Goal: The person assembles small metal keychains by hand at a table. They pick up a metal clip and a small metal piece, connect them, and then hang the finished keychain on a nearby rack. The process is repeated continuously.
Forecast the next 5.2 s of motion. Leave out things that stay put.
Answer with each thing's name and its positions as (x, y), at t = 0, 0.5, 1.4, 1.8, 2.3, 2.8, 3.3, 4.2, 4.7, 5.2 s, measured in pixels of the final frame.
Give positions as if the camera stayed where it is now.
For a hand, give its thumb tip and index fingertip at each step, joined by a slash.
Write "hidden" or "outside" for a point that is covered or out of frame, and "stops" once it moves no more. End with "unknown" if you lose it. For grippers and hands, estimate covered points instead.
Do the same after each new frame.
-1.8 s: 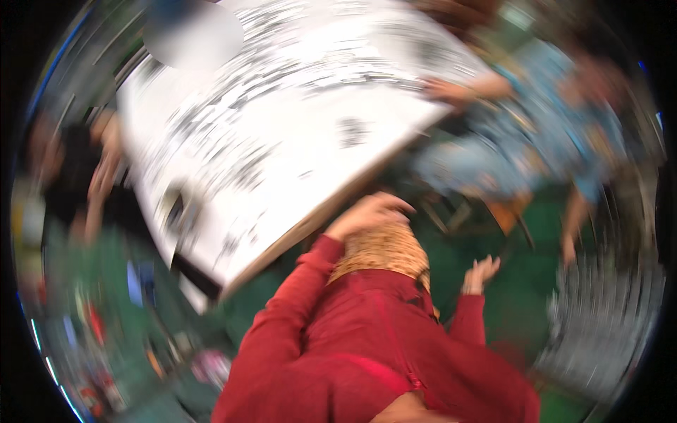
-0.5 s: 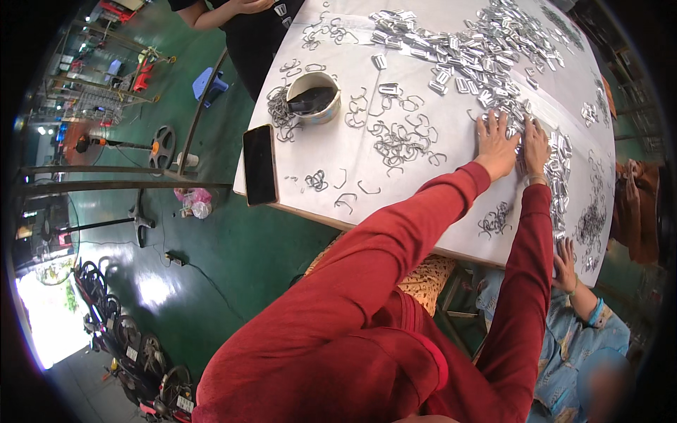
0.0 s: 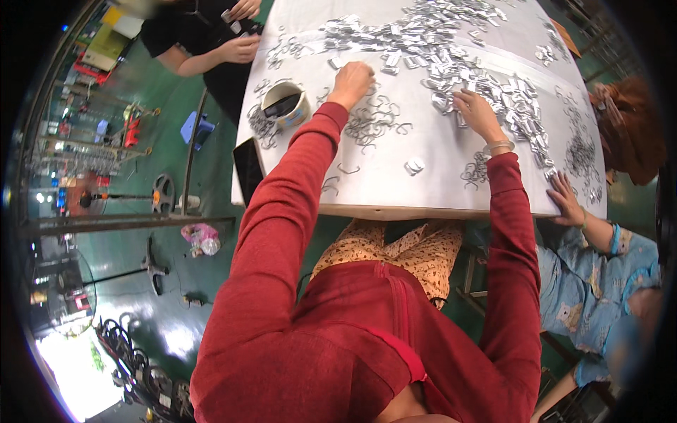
chain of silver metal clips: (459, 114) (448, 110) (418, 172) (412, 178) (413, 172) (439, 172) (460, 158) (458, 179) (439, 199) (442, 223)
left hand: (369, 79)/(370, 79) (370, 94)/(372, 94) (413, 167)/(416, 165) (404, 176)/(410, 177) (409, 178)/(413, 176) (439, 181)/(432, 172) (431, 136)/(428, 127) (454, 174)/(455, 165) (438, 197)/(443, 194) (432, 227)/(437, 220)
right hand: (455, 99)/(454, 93) (446, 110)/(456, 106) (425, 176)/(423, 164) (452, 149)/(447, 137) (444, 125)/(444, 122) (453, 171)/(459, 156) (464, 164)/(468, 154) (465, 182)/(469, 170) (471, 153)/(473, 139) (463, 132)/(463, 119)

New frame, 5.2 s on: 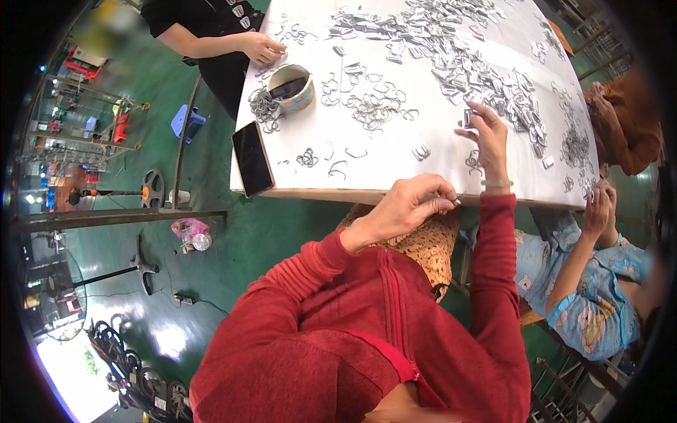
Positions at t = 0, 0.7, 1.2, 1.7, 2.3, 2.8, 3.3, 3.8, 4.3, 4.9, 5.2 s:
chain of silver metal clips: (455, 202) (472, 183) (475, 208) (468, 207) (470, 211) (434, 218) (464, 198) (469, 205) (460, 217) (461, 223) (453, 216)
left hand: (447, 205)/(451, 199) (452, 195)/(454, 187) (407, 107)/(405, 105) (464, 184)/(465, 181) (461, 215)/(468, 211) (450, 226)/(453, 219) (462, 212)/(458, 194) (455, 207)/(454, 176) (333, 69)/(333, 72) (383, 94)/(379, 88) (448, 188)/(448, 186)
right hand: (468, 118)/(468, 105) (484, 182)/(489, 162) (492, 205)/(497, 191) (484, 210)/(487, 197) (501, 195)/(501, 183) (474, 104)/(465, 91) (485, 190)/(491, 172) (482, 210)/(490, 202) (473, 224)/(481, 216) (474, 228)/(479, 221) (470, 218)/(472, 210)

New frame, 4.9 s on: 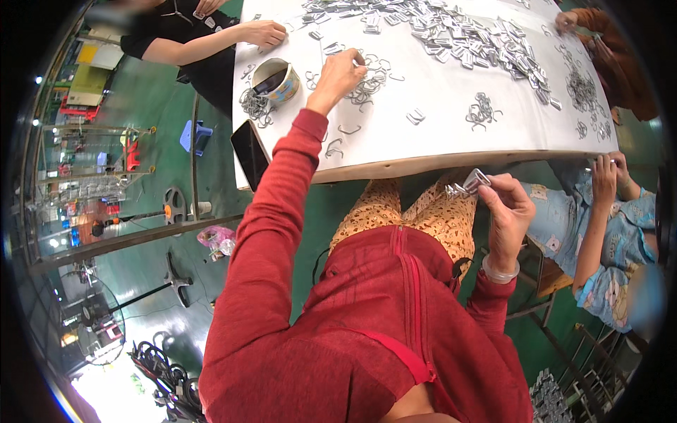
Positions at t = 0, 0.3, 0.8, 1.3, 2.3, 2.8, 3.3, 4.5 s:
chain of silver metal clips: (467, 185) (457, 179) (460, 179) (465, 184) (499, 177) (571, 170) (614, 164) hidden
left hand: (365, 69)/(360, 65) (445, 150)/(445, 148) (463, 173)/(467, 166) (455, 190)/(465, 185) (482, 202)/(483, 189) (416, 167)/(398, 132) (329, 41)/(332, 39) (366, 37)/(367, 32)
right hand: (481, 188)/(486, 180) (476, 179)/(477, 169) (478, 178)/(478, 166) (475, 65)/(474, 61) (510, 189)/(522, 175) (642, 181)/(648, 163) unknown

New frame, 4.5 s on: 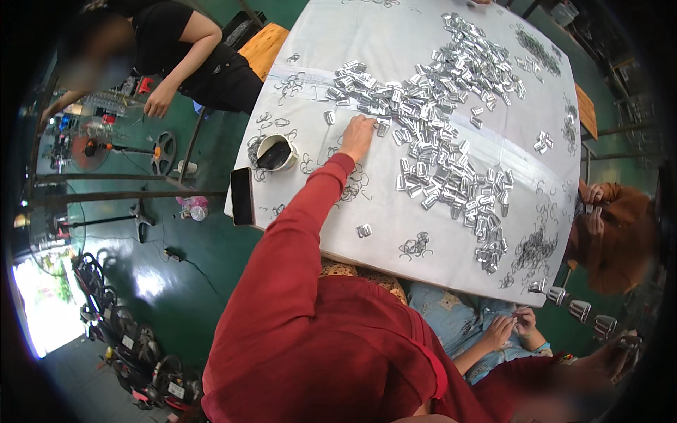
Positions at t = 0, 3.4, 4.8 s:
bunch of wire hooks: hidden outside (342, 163)
left hand: (372, 131)/(375, 125) outside (334, 156)/(338, 144)

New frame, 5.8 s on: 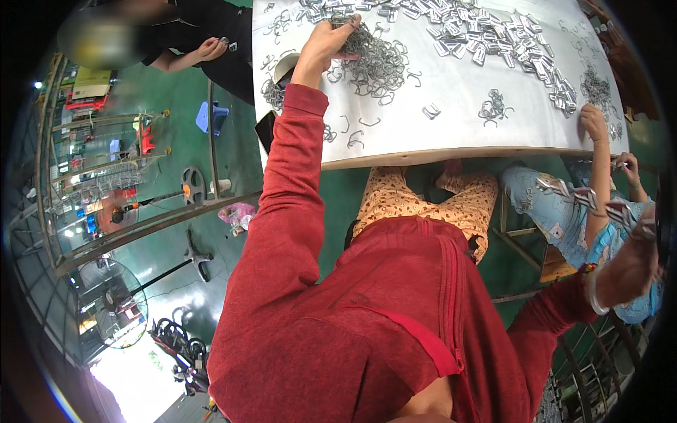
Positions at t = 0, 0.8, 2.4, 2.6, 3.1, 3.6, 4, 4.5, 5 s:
chain of silver metal clips: hidden (508, 237) (448, 201) (454, 197) (464, 180) (474, 164) (471, 172) (460, 177) (465, 183)
bunch of wire hooks: (358, 40) (368, 61) stops
left hand: (360, 21)/(353, 34) (352, 47)/(350, 37) (453, 194)/(459, 189) (453, 194)/(461, 191) (458, 205)/(462, 199) (467, 183)/(465, 172) (468, 186)/(462, 170) (420, 98)/(419, 95) (427, 94)/(428, 91)

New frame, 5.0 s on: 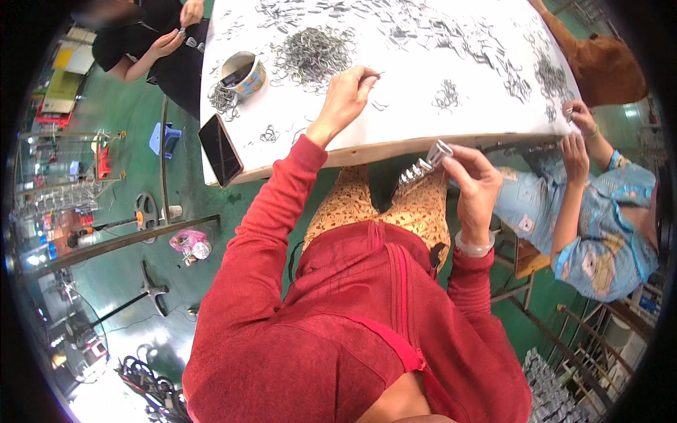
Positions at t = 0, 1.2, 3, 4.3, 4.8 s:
chain of silver metal clips: (423, 166) (409, 181) (432, 172) (400, 165) (448, 180)
left hand: (374, 81)/(374, 79) (399, 186)/(404, 178) unknown
right hand: (446, 160)/(449, 147) (401, 55)/(392, 46) (461, 171)/(466, 155) (448, 145)/(447, 128) (463, 181)/(466, 161)

